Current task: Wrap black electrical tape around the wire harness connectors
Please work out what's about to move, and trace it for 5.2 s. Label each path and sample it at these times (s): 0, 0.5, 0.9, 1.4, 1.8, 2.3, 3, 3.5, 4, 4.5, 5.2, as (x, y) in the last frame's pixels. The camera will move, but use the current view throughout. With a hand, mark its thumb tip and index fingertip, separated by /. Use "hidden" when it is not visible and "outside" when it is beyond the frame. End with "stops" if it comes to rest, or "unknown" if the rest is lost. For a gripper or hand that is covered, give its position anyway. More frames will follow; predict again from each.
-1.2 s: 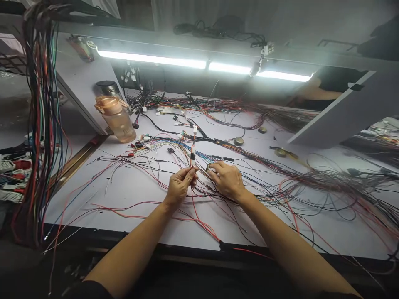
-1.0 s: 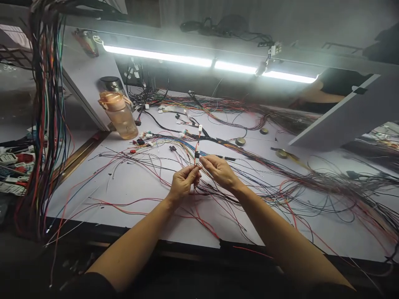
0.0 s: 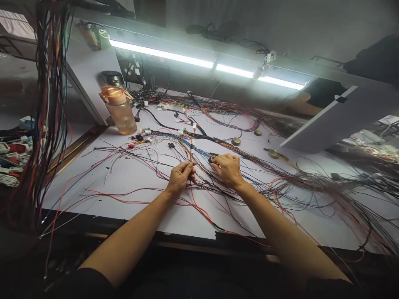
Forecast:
black electrical tape roll: (213, 159) (203, 169) (207, 170) (206, 171) (208, 171) (207, 169) (210, 172) (218, 171) (210, 170) (210, 171) (204, 174)
red wire branch with white connector: (192, 148) (204, 150) (209, 154) (207, 154) (208, 152) (206, 152) (211, 156) (209, 153) (214, 154) (215, 156) (214, 158)
left hand: (195, 163)/(197, 164) (200, 166)/(203, 166) (203, 169)/(205, 166) (201, 166)/(202, 167) (204, 169)/(203, 170) (203, 169)/(201, 175) (208, 175)/(204, 180) (206, 173)/(206, 172) (206, 174)/(208, 167) (206, 175)/(204, 170) (200, 169)/(200, 173)
right hand: (211, 164)/(213, 165) (203, 176)/(202, 176) (206, 175)/(205, 176) (208, 174)/(206, 175) (208, 175)/(206, 176) (207, 174)/(206, 175) (209, 177)/(209, 179) (216, 175)/(217, 178) (209, 171)/(210, 177) (208, 169)/(207, 176) (204, 172)/(202, 178)

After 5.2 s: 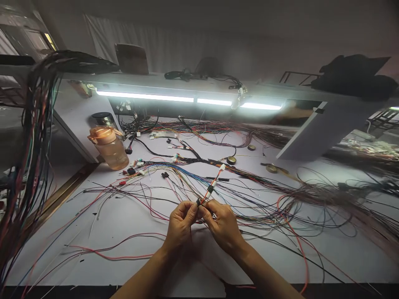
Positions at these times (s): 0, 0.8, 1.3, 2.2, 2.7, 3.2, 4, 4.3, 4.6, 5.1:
black electrical tape roll: (201, 209) (205, 208) (208, 212) (196, 195) (198, 215) (205, 217) (194, 215) (189, 215) (185, 214) (186, 212)
red wire branch with white connector: (210, 189) (219, 197) (222, 200) (193, 206) (200, 183) (200, 190) (201, 197) (202, 192) (194, 180) (190, 180)
left hand: (197, 205)/(198, 209) (201, 208)/(201, 215) (204, 210)/(203, 214) (201, 207)/(192, 204) (198, 206)/(198, 205) (201, 205)/(198, 209) (204, 217)/(204, 214) (200, 209)/(199, 207) (195, 200)/(192, 195) (198, 198)/(194, 199)
right hand: (201, 208)/(200, 214) (213, 217)/(204, 216) (227, 160)/(227, 172) (196, 201)/(200, 202) (200, 229)/(201, 227) (209, 228)/(211, 231) (202, 215)/(197, 220) (199, 213)/(191, 214) (198, 221)/(194, 212) (177, 221)/(177, 231)

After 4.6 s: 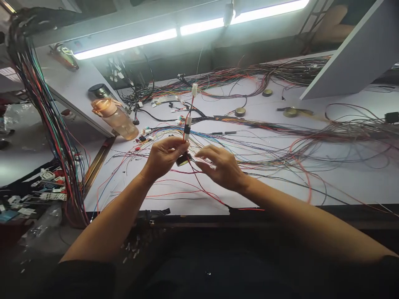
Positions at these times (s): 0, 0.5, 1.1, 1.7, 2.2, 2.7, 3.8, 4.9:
black electrical tape roll: (183, 159) (186, 160) (196, 166) (190, 163) (185, 167) (182, 169) (203, 165) hidden
red wire branch with white connector: (187, 130) (183, 129) (176, 133) (178, 133) (181, 133) (178, 133) (185, 147) (196, 138)
left hand: (190, 146)/(189, 144) (192, 144)/(190, 147) (185, 147)/(183, 147) (186, 146)/(185, 147) (189, 146)/(187, 147) (186, 146)/(184, 147) (193, 158)/(189, 159) (193, 161)/(189, 157)
right hand: (196, 164)/(193, 158) (178, 166)/(182, 175) (205, 162)/(204, 173) (203, 169)/(202, 163) (178, 174)/(187, 166) (190, 176)/(188, 159) (201, 162)/(205, 159) (193, 165)/(189, 164)

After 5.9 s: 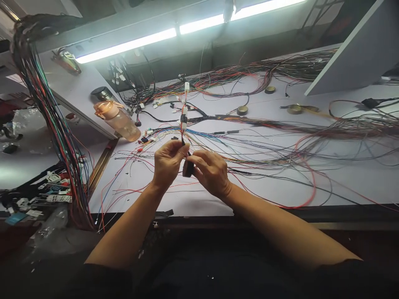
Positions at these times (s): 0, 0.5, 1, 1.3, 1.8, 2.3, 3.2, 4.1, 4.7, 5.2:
black electrical tape roll: (188, 168) (199, 160) (200, 161) (192, 161) (194, 158) (193, 160) (195, 164) (201, 156) (201, 161) (205, 141)
red wire branch with white connector: (184, 120) (169, 127) (180, 119) (197, 124) (195, 114) (190, 120) (181, 134) (179, 131) (175, 143) (169, 145)
left hand: (189, 146)/(185, 146) (187, 152)/(182, 151) (190, 150)/(185, 148) (193, 149)/(189, 148) (198, 150)/(193, 140) (200, 149)/(193, 151) (192, 146)/(192, 151) (190, 150)/(191, 156) (194, 161)/(192, 161) (190, 162)/(188, 161)
right hand: (193, 164)/(188, 159) (199, 160)/(198, 159) (202, 162)/(200, 157) (202, 162)/(197, 156) (195, 162)/(194, 163) (196, 167)/(196, 163) (201, 157)/(197, 154) (195, 161)/(197, 156) (196, 164)/(199, 166) (191, 162)/(196, 163)

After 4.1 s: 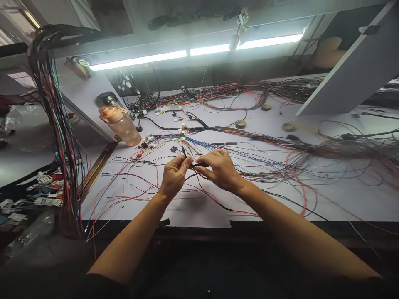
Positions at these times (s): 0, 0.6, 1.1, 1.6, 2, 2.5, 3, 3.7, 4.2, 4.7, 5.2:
black electrical tape roll: (201, 164) (201, 170) (205, 150) (209, 132) (213, 134) stops
red wire branch with white connector: (183, 140) (175, 149) (168, 150) (172, 150) (163, 152) (170, 150) (168, 150) (160, 156) (154, 174) (164, 179) (162, 188)
left hand: (192, 158)/(193, 164) (194, 169)/(193, 169) (190, 170)/(188, 169) (191, 168)/(188, 167) (188, 163)/(188, 164) (188, 167)/(190, 167) (181, 163)/(184, 158) (178, 160)/(176, 160) (174, 173)/(170, 173) (178, 175)/(176, 176) (175, 182)/(171, 182)
right hand: (196, 169)/(198, 164) (196, 172)/(199, 174) (191, 170)/(196, 171) (206, 135)/(208, 137) (211, 138)/(210, 137) (187, 171)/(189, 173) (189, 175)/(193, 180) (191, 173)/(190, 175) (190, 178)/(189, 176) (187, 181)/(190, 182) (188, 181)/(189, 181)

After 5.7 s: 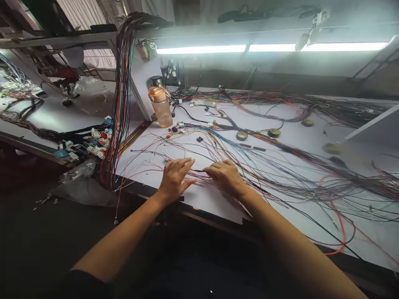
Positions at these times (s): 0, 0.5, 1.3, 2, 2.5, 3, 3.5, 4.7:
black electrical tape roll: (242, 135) (242, 135) (242, 135) (242, 135) (242, 135) (242, 135) (240, 135) (226, 158)
red wire branch with white connector: (181, 169) (182, 177) (172, 165) stops
thin wire branch with black connector: (199, 140) (199, 140) (197, 140) (184, 133) (203, 129) (214, 127) (211, 125) (228, 135)
left hand: (196, 182)/(195, 167) (195, 186)/(198, 182) (200, 141)/(199, 140) (198, 134)/(200, 136) (209, 136)/(211, 143) (212, 137)/(215, 144) (210, 136)/(213, 142) (222, 150)/(219, 155)
right hand: (208, 173)/(204, 173) (221, 182)/(222, 185) (219, 148)/(221, 151) (208, 149)/(209, 153) (200, 127)/(200, 137) (208, 123)/(205, 132) (236, 137)/(235, 137) (222, 156)/(222, 154)

